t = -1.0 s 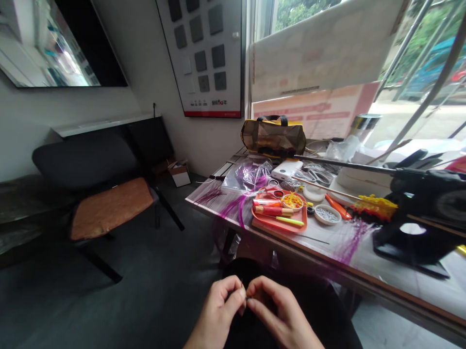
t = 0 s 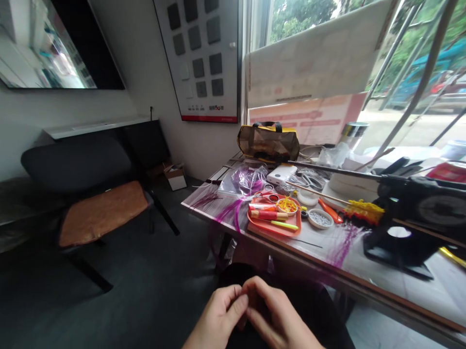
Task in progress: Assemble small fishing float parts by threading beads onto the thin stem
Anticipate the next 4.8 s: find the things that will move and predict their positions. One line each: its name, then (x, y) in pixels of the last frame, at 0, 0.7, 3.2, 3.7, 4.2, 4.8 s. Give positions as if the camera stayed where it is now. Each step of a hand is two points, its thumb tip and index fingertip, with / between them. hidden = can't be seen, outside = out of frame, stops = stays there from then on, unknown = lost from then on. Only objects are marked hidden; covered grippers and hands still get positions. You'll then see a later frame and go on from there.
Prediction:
small yellow float stem piece: hidden (250, 281) (238, 284) (239, 281) (240, 284) hidden
green-handled needle tool: (282, 225) (277, 248) hidden hidden (257, 297) (273, 271)
left hand: (248, 289)/(247, 311) (246, 281)/(247, 307) (236, 286)/(240, 299) (235, 285)/(239, 297) (238, 288)/(242, 302) (221, 227)/(225, 227)
right hand: (248, 305)/(244, 303) (277, 254)/(271, 251) unknown

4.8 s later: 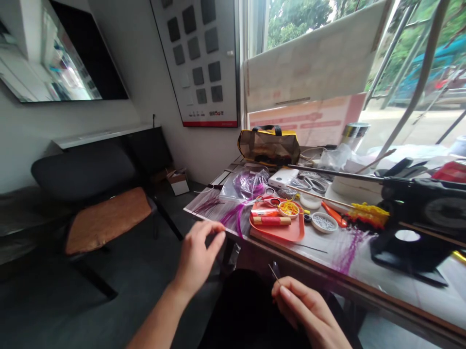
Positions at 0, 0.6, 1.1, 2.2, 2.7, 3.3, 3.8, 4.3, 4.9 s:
green-handled needle tool: (277, 279) (275, 279) (312, 270) hidden (269, 320) outside (259, 328) (261, 324) hidden
red thread spool: (271, 221) (271, 221) (274, 273) (255, 310) outside (264, 338) outside outside outside
left hand: (223, 234)/(228, 234) (270, 213)/(273, 213) (279, 272)/(284, 278) (258, 290)/(270, 304) outside (270, 327)/(274, 345) outside outside outside/(264, 302)
right hand: (278, 287)/(272, 303) (277, 285)/(270, 302) (312, 273)/(305, 295) (269, 312)/(285, 328) (271, 322)/outside outside (259, 331)/outside (261, 326)/outside (306, 304)/(314, 332)

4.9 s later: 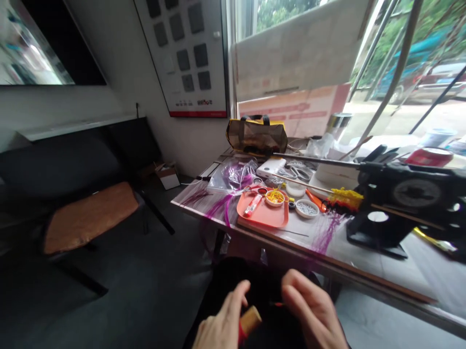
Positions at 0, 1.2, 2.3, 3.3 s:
small yellow float stem piece: hidden (255, 249) (232, 262) (230, 266)
red thread spool: (242, 330) (250, 212) stops
left hand: (253, 331)/(249, 286) (257, 251)/(261, 267) (222, 243)/(215, 254) (223, 266)/(221, 286)
right hand: (284, 284)/(292, 309) (260, 234)/(259, 246) (247, 183)/(247, 178) unknown

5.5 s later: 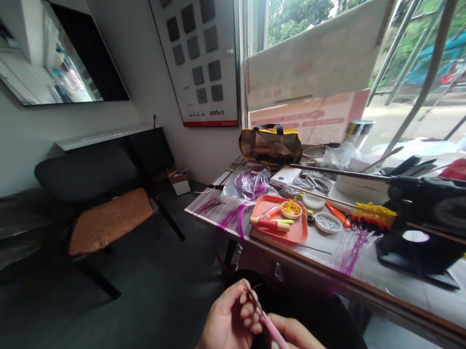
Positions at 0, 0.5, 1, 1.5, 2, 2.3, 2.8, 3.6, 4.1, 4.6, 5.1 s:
small yellow float stem piece: (253, 288) (254, 287) (239, 291) (243, 296) (243, 287) (246, 289) (248, 286) hidden hidden hidden hidden
pink-handled scissors: hidden hidden (274, 296) (269, 200) (271, 204) stops
red lighter: (270, 212) (270, 212) (270, 212) (270, 212) (263, 198) (269, 266) (273, 287) (260, 294) stops
left hand: (247, 282)/(244, 300) (249, 284)/(244, 301) (238, 282)/(234, 300) (242, 284)/(239, 305) (243, 277)/(241, 295) (243, 279)/(242, 297) (250, 283)/(248, 289) (248, 285)/(246, 304) stops

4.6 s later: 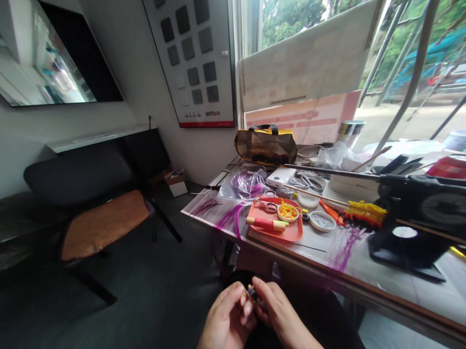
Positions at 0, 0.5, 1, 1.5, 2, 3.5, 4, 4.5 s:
red lighter: (254, 294) (254, 293) (254, 293) (228, 295) (230, 293) (228, 293) (270, 233) (268, 208)
left hand: (243, 286)/(242, 305) (243, 286)/(241, 305) (244, 284)/(241, 303) (217, 288)/(216, 308) stops
right hand: (250, 275)/(256, 314) (250, 274)/(254, 315) (250, 272)/(251, 314) (224, 273)/(233, 313) (228, 275)/(233, 311) (227, 274)/(233, 312) (271, 235)/(264, 227) (252, 262)/(245, 255)

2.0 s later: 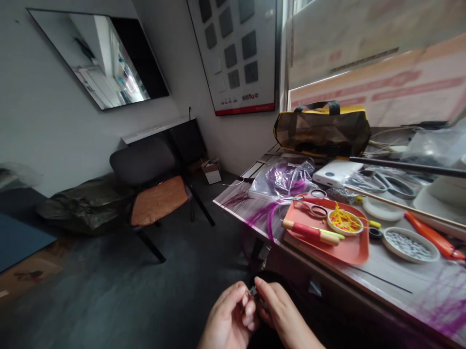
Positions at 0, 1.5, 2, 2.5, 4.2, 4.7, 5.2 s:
small yellow float stem piece: hidden hidden hidden (266, 283) (344, 195) hidden hidden
red lighter: (256, 293) (254, 294) (312, 243) (312, 209) stops
right hand: (255, 274)/(258, 310) (254, 274)/(258, 312) (314, 245)/(305, 232) (285, 270)/(277, 259) unknown

